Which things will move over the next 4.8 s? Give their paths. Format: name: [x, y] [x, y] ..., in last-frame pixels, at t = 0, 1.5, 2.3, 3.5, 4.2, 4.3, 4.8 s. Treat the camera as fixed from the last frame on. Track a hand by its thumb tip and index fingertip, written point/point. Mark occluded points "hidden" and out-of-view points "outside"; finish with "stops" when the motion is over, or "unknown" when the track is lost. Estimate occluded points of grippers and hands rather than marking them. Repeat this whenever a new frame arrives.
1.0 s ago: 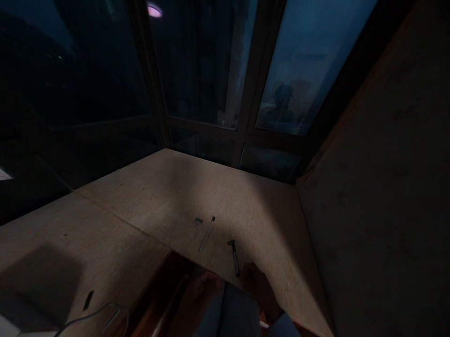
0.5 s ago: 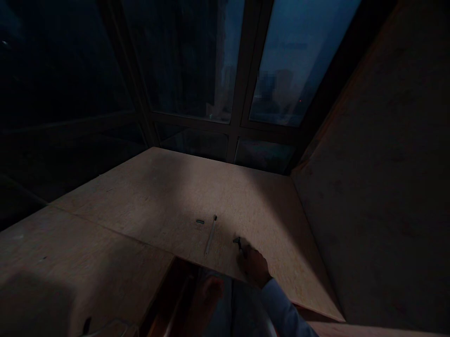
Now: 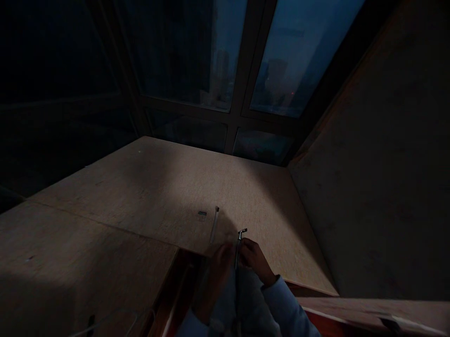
razor handle: [238, 249] [261, 265] [258, 247] [275, 259] [276, 263] [276, 263] [265, 261]
razor blade cartridge: [244, 230] [306, 267] [282, 224] [324, 236] [325, 249] [322, 248] [305, 238]
left hand: [235, 247]/[236, 246] [265, 254]/[266, 262] [261, 238]/[259, 252] [278, 251]/[275, 267] [281, 255]/[272, 271] [280, 255]/[270, 270] [268, 249]/[267, 262]
right hand: [239, 246]/[239, 251] [290, 278]/[278, 268] [269, 246]/[265, 232] [293, 263]/[286, 242] [291, 267]/[283, 251] [289, 267]/[281, 252] [279, 255]/[275, 242]

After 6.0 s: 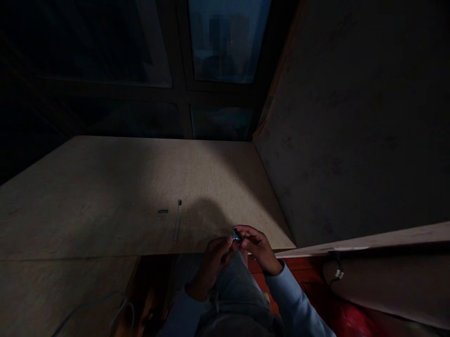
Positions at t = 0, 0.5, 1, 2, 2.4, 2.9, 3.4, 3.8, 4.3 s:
razor handle: [230, 246] [248, 244] [248, 244] [244, 244] [249, 233] [264, 225] [268, 228] [267, 221] [267, 221]
razor blade cartridge: [238, 234] [275, 224] [276, 220] hidden hidden hidden hidden hidden [260, 220]
left hand: [232, 238]/[233, 250] [248, 235]/[250, 245] [251, 238]/[251, 243] [249, 236]/[248, 239] [253, 222]/[248, 225] [266, 215]/[263, 220] [268, 214]/[264, 216] [266, 215]/[259, 222] [258, 219]/[257, 217]
right hand: [241, 242]/[236, 229] [279, 228]/[275, 220] [274, 223]/[274, 222] unknown

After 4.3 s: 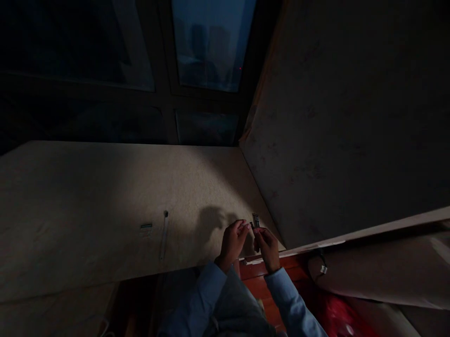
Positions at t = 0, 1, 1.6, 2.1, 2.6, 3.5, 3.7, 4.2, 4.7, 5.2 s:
razor blade cartridge: [251, 226] hidden hidden hidden [214, 237] [234, 237] [237, 239] [242, 244] stops
white toothbrush: [164, 235] [164, 235] [166, 234] [191, 225] [243, 228] [253, 231] [250, 230] [252, 237] [254, 236] [259, 239]
left hand: [250, 225]/[248, 223] [203, 237]/[208, 244] unknown
right hand: [256, 231]/[254, 233] [214, 236]/[214, 235] [164, 236]/[175, 226] [192, 230]/[196, 228] [245, 240]/[246, 235] [244, 249]/[243, 235] [240, 248]/[239, 232] [248, 248]/[239, 244] [248, 247]/[241, 243] [254, 251]/[247, 246]

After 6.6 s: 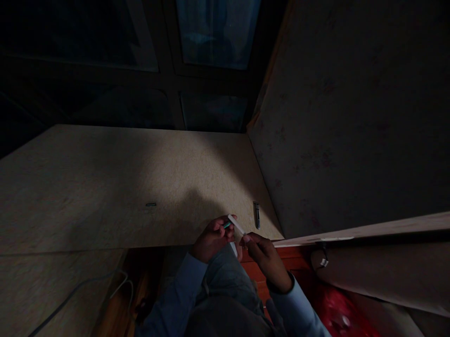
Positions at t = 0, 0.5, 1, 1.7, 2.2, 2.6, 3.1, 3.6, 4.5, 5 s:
razor blade cartridge: [228, 225] [227, 225] [227, 228] [225, 229] [226, 230] [227, 228] [234, 226] [244, 223] [234, 229] [226, 237]
white toothbrush: [241, 231] [241, 229] [241, 231] [245, 229] [241, 237] [244, 236] [253, 233] [255, 239] [248, 238] [244, 242]
left hand: [223, 232]/[234, 219] [222, 234]/[233, 221] [221, 236]/[232, 227] [219, 236]/[232, 227] [222, 234]/[234, 223] [225, 233]/[234, 222] [229, 233]/[240, 221] [235, 232]/[245, 221] [234, 235]/[243, 222] [221, 243]/[236, 232]
right hand: [245, 238]/[241, 249] [245, 235]/[241, 246] [243, 239]/[240, 248] [248, 239]/[246, 247] [246, 244]/[245, 254] [248, 243]/[247, 256] [258, 241]/[254, 252] [260, 246]/[255, 254] [252, 246]/[249, 257] [246, 247]/[242, 258]

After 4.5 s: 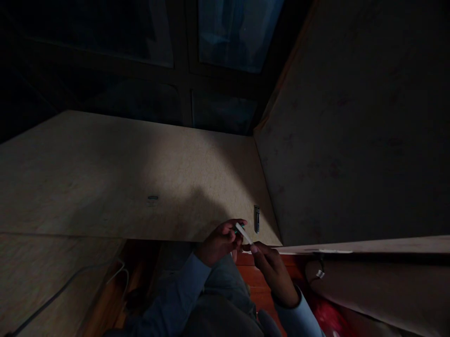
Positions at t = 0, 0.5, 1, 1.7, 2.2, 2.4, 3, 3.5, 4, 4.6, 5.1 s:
razor blade cartridge: [236, 230] [228, 237] [226, 230] [223, 232] [221, 239] [215, 233] [216, 228] [219, 228] [227, 224] [236, 219] [244, 214]
white toothbrush: [248, 241] [244, 244] [249, 230] [236, 225] [227, 230] [230, 231] [235, 237] [236, 240] [243, 234] [248, 234] [258, 226]
left hand: [235, 236]/[245, 224] [223, 243]/[237, 233] [231, 238]/[227, 221] [222, 246]/[218, 225] [212, 237]/[224, 246] [206, 231]/[220, 239] [209, 230]/[223, 230] [214, 229]/[229, 227] [223, 227]/[232, 227] [232, 222]/[243, 218] [240, 218]/[245, 224]
right hand: [252, 249]/[248, 260] [247, 250]/[241, 261] [252, 242]/[244, 245] [222, 239]/[224, 239] [223, 245]/[221, 246] [231, 243]/[225, 233] [234, 251]/[232, 252] [237, 250]/[234, 249] [243, 245]/[239, 248] [250, 244]/[244, 247] [258, 234]/[253, 239]

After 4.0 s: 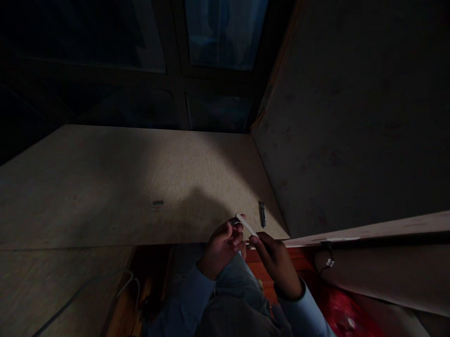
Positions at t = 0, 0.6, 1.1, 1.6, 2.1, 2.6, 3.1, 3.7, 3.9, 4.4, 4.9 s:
razor blade cartridge: [234, 221] [242, 216] [249, 210] [242, 202] [238, 204] [233, 209] [238, 209] [239, 204] [238, 207] [239, 214] [243, 213]
white toothbrush: [250, 230] [257, 229] [265, 220] [275, 213] [274, 210] stops
left hand: [230, 224]/[240, 224] [239, 219]/[250, 214] [246, 214]/[252, 220] [241, 204]/[246, 205] [238, 202]/[243, 206] [233, 208]/[238, 212] [236, 209]/[243, 210] [237, 207]/[244, 203] [239, 208]/[243, 209] [238, 213]/[243, 218] [244, 212]/[247, 215]
right hand: [252, 240]/[248, 244] [259, 239]/[253, 242] [265, 229]/[261, 234] [277, 222]/[274, 218] [277, 223]/[273, 216] [268, 218]/[265, 216] [263, 217]/[261, 217] [257, 220]/[254, 215] [263, 221]/[263, 216] [261, 212]/[263, 212] [261, 214]/[264, 216]

